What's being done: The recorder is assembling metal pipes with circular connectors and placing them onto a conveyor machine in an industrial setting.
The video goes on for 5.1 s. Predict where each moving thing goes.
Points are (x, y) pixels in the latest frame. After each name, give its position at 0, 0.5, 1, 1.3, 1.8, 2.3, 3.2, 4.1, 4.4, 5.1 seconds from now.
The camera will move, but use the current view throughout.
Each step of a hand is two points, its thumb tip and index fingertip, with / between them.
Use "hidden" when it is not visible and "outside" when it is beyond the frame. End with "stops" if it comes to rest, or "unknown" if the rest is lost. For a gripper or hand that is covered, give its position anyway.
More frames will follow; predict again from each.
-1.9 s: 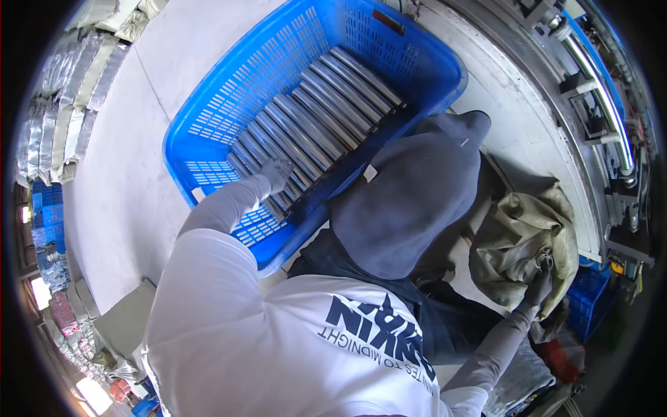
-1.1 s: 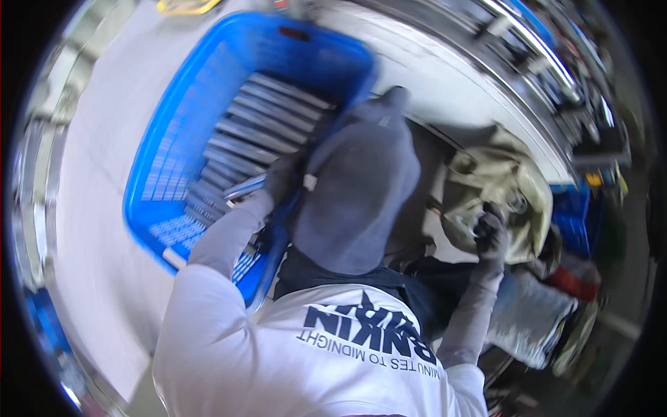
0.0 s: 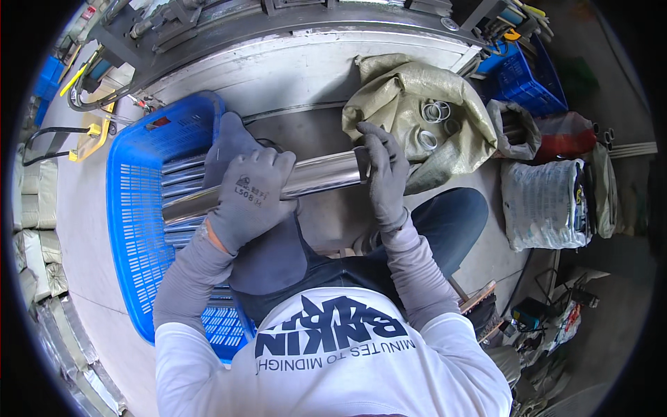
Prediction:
shiny steel pipe: (266, 185) (269, 183) (264, 186) (269, 185) (265, 185) (255, 78) (299, 162) (289, 168) (289, 160) outside
white ring connector: (364, 164) (369, 162) (360, 169) (364, 162) (344, 166) (359, 139) (187, 198) (185, 199) (183, 206) outside
white ring connector: (426, 140) (426, 140) (426, 140) (426, 140) (426, 140) (426, 140) (399, 145) (386, 146) (379, 131) outside
left hand: (287, 195)/(288, 165) (297, 193)/(294, 167) (304, 198)/(300, 166) (303, 192)/(297, 167) (298, 196)/(301, 161) (265, 101)/(265, 61) (306, 178)/(308, 140) (304, 181)/(305, 144) (292, 178)/(293, 137) outside
right hand: (368, 140)/(364, 128) (380, 134)/(350, 141) (363, 141)/(345, 150) (373, 133)/(345, 140) (341, 146)/(332, 147) (374, 129)/(375, 110) (392, 141)/(385, 125) (395, 125)/(373, 126) (390, 110)/(363, 111) (421, 116)/(425, 102)

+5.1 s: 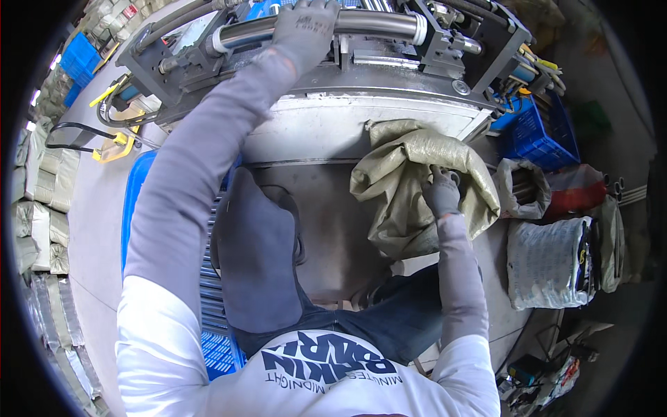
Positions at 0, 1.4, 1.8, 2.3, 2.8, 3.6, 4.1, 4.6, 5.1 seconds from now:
shiny steel pipe: hidden (221, 290) (205, 275) (183, 215) (266, 246) (263, 244) (260, 242) (280, 235) (232, 137)
white ring connector: (219, 40) (258, 24) hidden hidden hidden hidden hidden hidden hidden
white ring connector: (419, 29) (394, 29) hidden hidden hidden hidden hidden hidden hidden
white ring connector: hidden (394, 216) (364, 211) (369, 223) (354, 236) (356, 234) (349, 232) (366, 224) (259, 216)
left hand: (324, 35)/(329, 9) (227, 274)/(225, 269) (231, 279)/(228, 271) (199, 232)/(186, 205) (311, 259)/(319, 219) (313, 256)/(323, 220) (316, 252)/(322, 221) (322, 279)/(332, 251) (263, 166)/(258, 125)
right hand: (425, 179)/(430, 165) (427, 204)/(425, 184) (402, 189)/(369, 187) (390, 202)/(356, 203) (360, 224)/(345, 216) (361, 224)/(349, 214) (356, 218)/(341, 214) (371, 212)/(361, 206) (423, 175)/(437, 172)

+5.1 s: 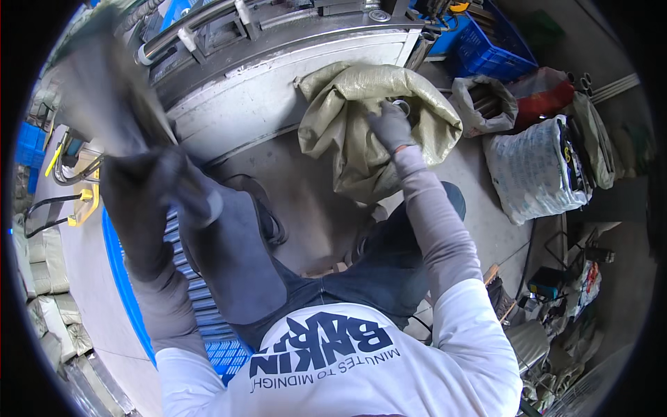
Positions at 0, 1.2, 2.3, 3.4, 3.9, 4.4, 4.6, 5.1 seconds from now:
shiny steel pipe: (141, 141) (234, 213) (216, 204) (197, 20) (197, 20) hidden hidden hidden
shiny steel pipe: hidden hidden hidden hidden (228, 334) (215, 308) (170, 256) (208, 237)
white ring connector: (208, 207) (161, 258) (159, 259) (132, 69) (132, 69) hidden hidden hidden
white ring connector: (399, 107) (318, 165) (269, 157) outside outside hidden hidden hidden
white ring connector: hidden hidden hidden (349, 145) (357, 142) (322, 167) (314, 175) (295, 194)
left hand: (177, 154)/(163, 120) (256, 216)/(246, 186) (214, 230)/(198, 193) (193, 131)/(186, 107) (218, 310)/(217, 304) (232, 298)/(226, 290) (183, 261)/(172, 257) (268, 222)/(254, 203)
right hand: (364, 113)/(379, 105) (304, 153)/(294, 151) (383, 110)/(388, 107) (358, 149)/(343, 129) (350, 162)/(344, 130) (315, 177)/(310, 153) (318, 152)/(297, 162) (294, 176)/(276, 179)

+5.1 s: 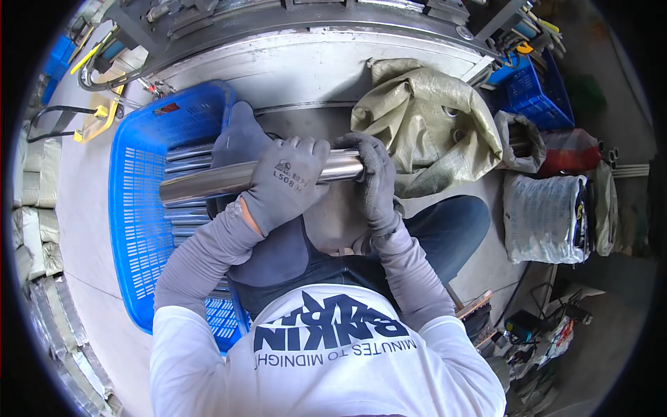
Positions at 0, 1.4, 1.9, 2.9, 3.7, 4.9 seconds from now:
shiny steel pipe: (263, 175) (255, 23) (294, 155) (296, 160) (292, 164) (271, 147)
white ring connector: (363, 164) (283, 139) (188, 184) (186, 185) (186, 185) hidden
white ring connector: hidden hidden hidden (391, 141) (388, 151) (329, 117)
left hand: (321, 183)/(316, 158) (264, 65)/(263, 24) (304, 169)/(306, 139) (306, 173)/(307, 139) (306, 175)/(307, 141) (259, 183)/(258, 135)
right hand: (369, 147)/(347, 143) (432, 123)/(439, 117) (451, 129)/(458, 121) (405, 132)/(386, 117) (398, 136)/(379, 125) (438, 116)/(444, 109)

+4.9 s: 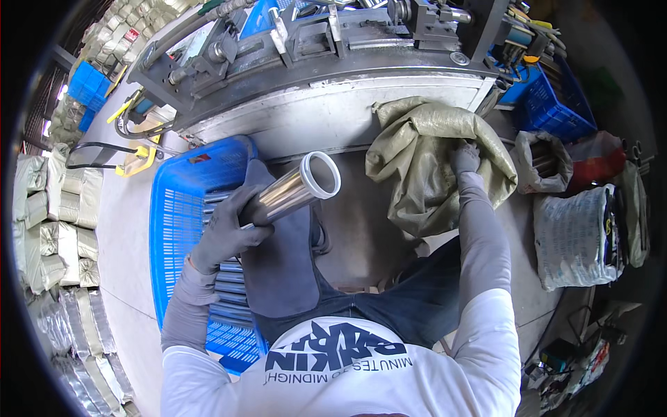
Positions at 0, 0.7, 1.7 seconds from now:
shiny steel pipe: (273, 203) (292, 44) (328, 19)
white ring connector: hidden (193, 73) (283, 35)
white ring connector: (320, 174) (406, 32) (396, 7)
left hand: (266, 232)/(265, 192) (312, 49)/(314, 16) (221, 176)/(217, 159)
right hand: (453, 149)/(459, 141) (426, 167)/(431, 166) (442, 199)/(440, 167)

